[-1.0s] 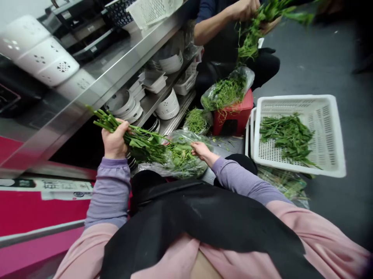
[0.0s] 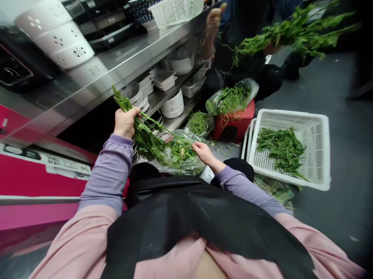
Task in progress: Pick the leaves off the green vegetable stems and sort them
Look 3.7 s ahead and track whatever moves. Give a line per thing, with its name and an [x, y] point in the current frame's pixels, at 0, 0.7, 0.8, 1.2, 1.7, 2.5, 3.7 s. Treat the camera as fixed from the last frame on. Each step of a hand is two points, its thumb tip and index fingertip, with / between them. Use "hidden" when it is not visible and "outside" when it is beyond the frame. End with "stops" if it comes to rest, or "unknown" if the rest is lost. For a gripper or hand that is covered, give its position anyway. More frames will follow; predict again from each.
bunch of leafy green stems: [143, 130] [145, 131] [145, 130] [147, 131] [154, 137] [159, 140] [164, 151]
left hand: [141, 110]/[138, 111] [143, 107]/[139, 108] [144, 108]/[139, 108] [145, 109]/[141, 110] [156, 116]/[153, 119] [164, 125]/[162, 128] [172, 136]/[171, 135]
right hand: [191, 144]/[193, 150] [179, 144]/[177, 146] [179, 149]/[176, 148] [180, 148]/[181, 149] [195, 130]/[194, 133] [201, 128]/[202, 133] [195, 129]/[196, 133]

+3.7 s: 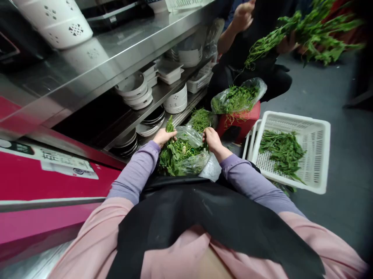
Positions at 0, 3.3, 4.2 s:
bunch of leafy green stems: [170, 149] [168, 123] [164, 135]
left hand: [178, 134]/[176, 132] [182, 116]/[183, 111] [172, 114]/[167, 116]
right hand: [203, 128]/[203, 132] [249, 85]/[240, 89] [184, 138]/[183, 136]

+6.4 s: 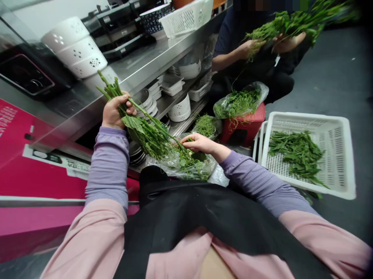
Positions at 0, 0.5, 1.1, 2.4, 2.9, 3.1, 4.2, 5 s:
bunch of leafy green stems: [139, 122] [142, 124] [129, 114] [131, 118] [142, 120] [141, 118] [156, 130] [171, 145]
single leafy green stem: [161, 129] [169, 128] [158, 118] [155, 118] [162, 119] [164, 120] [182, 129] [188, 141]
left hand: [127, 97]/[127, 96] [143, 96]/[139, 97] [129, 86]/[125, 87] [126, 89]/[120, 90] [136, 91]/[131, 92] [139, 92]/[133, 92] [164, 110]/[159, 110] [180, 122]/[175, 124]
right hand: [183, 145]/[179, 145] [189, 146]/[184, 148] [195, 142]/[194, 144] [195, 151]/[196, 150] [184, 136]/[185, 135] [186, 135]/[185, 135] [189, 131]/[193, 135] [184, 136]/[185, 140]

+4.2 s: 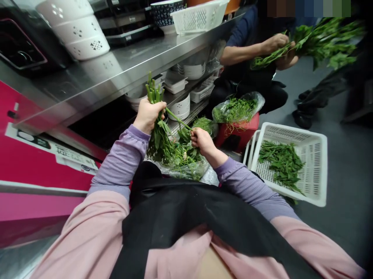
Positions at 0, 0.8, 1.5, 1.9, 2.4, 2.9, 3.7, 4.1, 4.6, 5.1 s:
bunch of leafy green stems: [158, 126] [170, 143] [178, 143] [181, 143] [174, 145] [168, 143] [155, 130] [143, 126] [151, 131] [149, 126]
single leafy green stem: [183, 128] [188, 140] hidden hidden hidden hidden hidden hidden hidden hidden
single leafy green stem: hidden hidden hidden hidden hidden [180, 133] [170, 117] [167, 114] [169, 123] [168, 116]
left hand: [168, 106]/[163, 106] [183, 120]/[178, 121] unknown
right hand: [190, 130]/[193, 134] [185, 135]/[185, 138] unknown

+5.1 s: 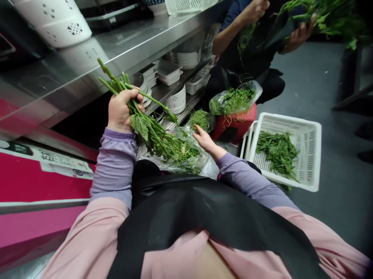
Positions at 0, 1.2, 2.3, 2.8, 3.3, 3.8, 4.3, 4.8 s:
bunch of leafy green stems: [145, 122] [153, 129] [166, 137] [157, 143] [166, 138] [160, 133] [156, 128] [145, 123]
single leafy green stem: [166, 111] [172, 116] [184, 131] [211, 120] hidden hidden hidden hidden
left hand: [137, 93]/[135, 91] [151, 101]/[151, 100] [171, 117]/[171, 117] [163, 126]/[161, 124] [172, 116]/[169, 118] [166, 112]/[163, 114] [160, 106]/[156, 107] [143, 93]/[140, 97]
right hand: [192, 132]/[191, 129] [185, 131]/[182, 138] [192, 122]/[192, 128] [217, 108]/[214, 110] [174, 140]/[176, 140] [191, 133]/[190, 139] [190, 144]/[190, 148] [195, 132]/[192, 139]

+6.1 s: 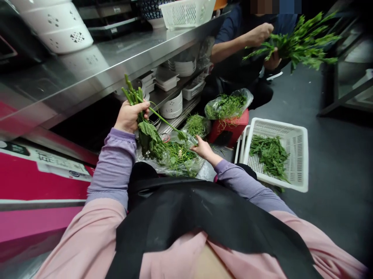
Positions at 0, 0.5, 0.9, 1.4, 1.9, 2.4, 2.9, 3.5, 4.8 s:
bunch of leafy green stems: [147, 128] [150, 128] [152, 130] [157, 134] [156, 139] [161, 138] [164, 138] [160, 134] [158, 129]
left hand: [150, 104]/[145, 104] [154, 107]/[151, 106] [159, 110]/[154, 110] [169, 117]/[165, 117] [168, 123]/[165, 121] [166, 119]/[165, 118] [171, 117]/[169, 118] [166, 111]/[163, 115] [169, 102]/[163, 105]
right hand: [192, 145]/[193, 139] [181, 137]/[180, 134] [191, 132]/[187, 136] [177, 131]/[177, 134] [193, 131]/[197, 133] [171, 139]/[171, 139] [173, 143]/[173, 141] [190, 145]/[186, 145] [189, 141]/[187, 139]

